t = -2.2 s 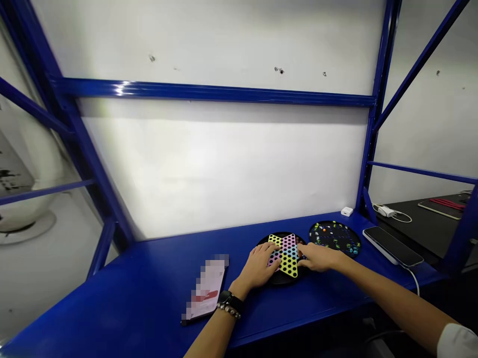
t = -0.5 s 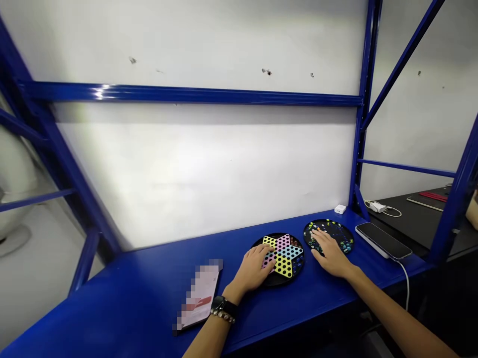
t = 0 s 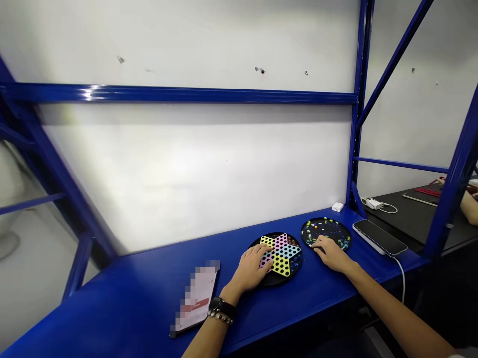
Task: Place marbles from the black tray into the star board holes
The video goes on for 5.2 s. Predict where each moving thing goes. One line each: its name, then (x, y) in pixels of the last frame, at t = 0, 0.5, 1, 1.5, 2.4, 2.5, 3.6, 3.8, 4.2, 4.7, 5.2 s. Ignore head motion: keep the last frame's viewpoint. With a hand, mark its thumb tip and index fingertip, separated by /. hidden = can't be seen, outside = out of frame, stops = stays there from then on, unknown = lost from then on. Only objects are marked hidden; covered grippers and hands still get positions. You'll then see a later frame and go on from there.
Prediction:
left hand: (270, 259)/(273, 251) (270, 260)/(273, 251) (270, 260)/(273, 251) (271, 260)/(273, 251) (270, 260)/(273, 251) (270, 260)/(273, 251) (270, 259)/(273, 250) (270, 259)/(273, 250) (271, 260)/(273, 251) (262, 250)/(267, 243) (258, 245)/(261, 241)
right hand: (315, 247)/(311, 250) (316, 249)/(318, 250) (269, 287)/(267, 286) (336, 242)/(331, 239) (339, 248)/(344, 249) (339, 248)/(343, 248) (317, 241)/(322, 250) (310, 240)/(309, 241) (295, 243)/(295, 244) (263, 276)/(264, 269) (255, 280)/(258, 273)

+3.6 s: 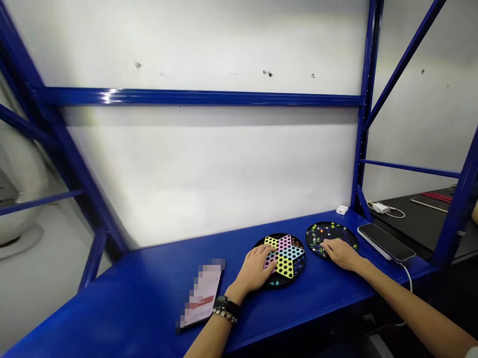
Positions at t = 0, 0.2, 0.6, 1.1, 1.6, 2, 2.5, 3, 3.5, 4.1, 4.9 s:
left hand: (274, 259)/(277, 251) (274, 259)/(277, 250) (274, 260)/(277, 251) (266, 250)/(271, 243) (262, 245)/(265, 241) (265, 247)/(268, 243) (266, 247)/(269, 244) (267, 247)/(269, 244) (268, 248)/(270, 245) (268, 249)/(271, 245) (269, 251)/(271, 249)
right hand: (321, 243)/(326, 253) (314, 242)/(313, 243) (299, 244)/(298, 245) (267, 275)/(267, 268) (258, 279)/(262, 272) (254, 301)/(253, 273) (317, 226)/(315, 225) (314, 228)/(311, 229) (311, 233)/(311, 236) (315, 217)/(317, 225) (307, 233)/(311, 234)

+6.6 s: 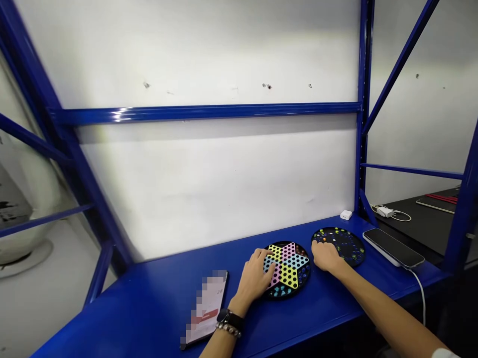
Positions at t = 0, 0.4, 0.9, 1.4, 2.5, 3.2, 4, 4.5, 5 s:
right hand: (317, 255)/(315, 248) (295, 238)/(295, 239) (277, 245)/(275, 239) (269, 248)/(273, 241) (349, 232)/(344, 228) (349, 237)/(343, 238) (322, 266)/(319, 266) (296, 241)/(294, 242) (283, 247)/(280, 246)

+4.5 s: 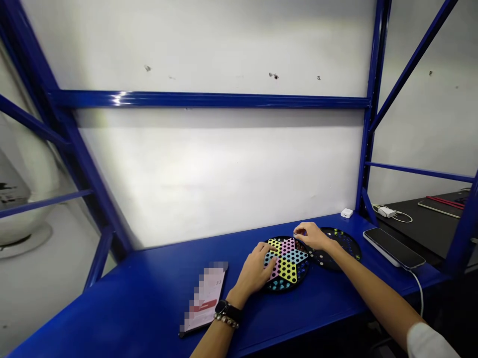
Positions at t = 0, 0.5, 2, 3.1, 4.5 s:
right hand: (296, 236)/(294, 237) (283, 241)/(279, 240) (333, 226)/(333, 226) (321, 230)/(322, 232) (320, 226)/(319, 228)

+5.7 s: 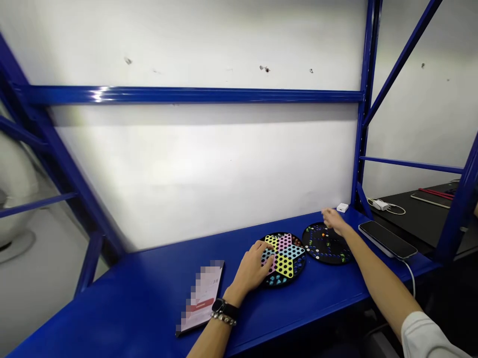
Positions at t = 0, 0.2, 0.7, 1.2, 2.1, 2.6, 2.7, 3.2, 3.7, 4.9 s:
left hand: (271, 255)/(274, 251) (271, 255)/(274, 251) (271, 255)/(274, 251) (259, 255)/(265, 248) (245, 242)/(251, 243) (245, 242)/(251, 244) (246, 242)/(251, 244) (247, 242)/(253, 244) (249, 243)/(255, 244) (254, 242)/(259, 245)

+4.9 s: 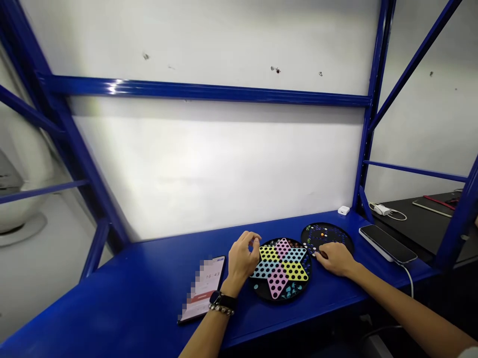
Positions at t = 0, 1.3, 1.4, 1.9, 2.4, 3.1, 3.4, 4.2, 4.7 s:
right hand: (317, 252)/(324, 261) (304, 235)/(309, 240) (305, 235)/(309, 240) (306, 227)/(310, 224) (308, 227)/(311, 224) (309, 227)/(310, 229) (301, 223)/(302, 233) (249, 282)/(254, 282) (247, 291)/(252, 288)

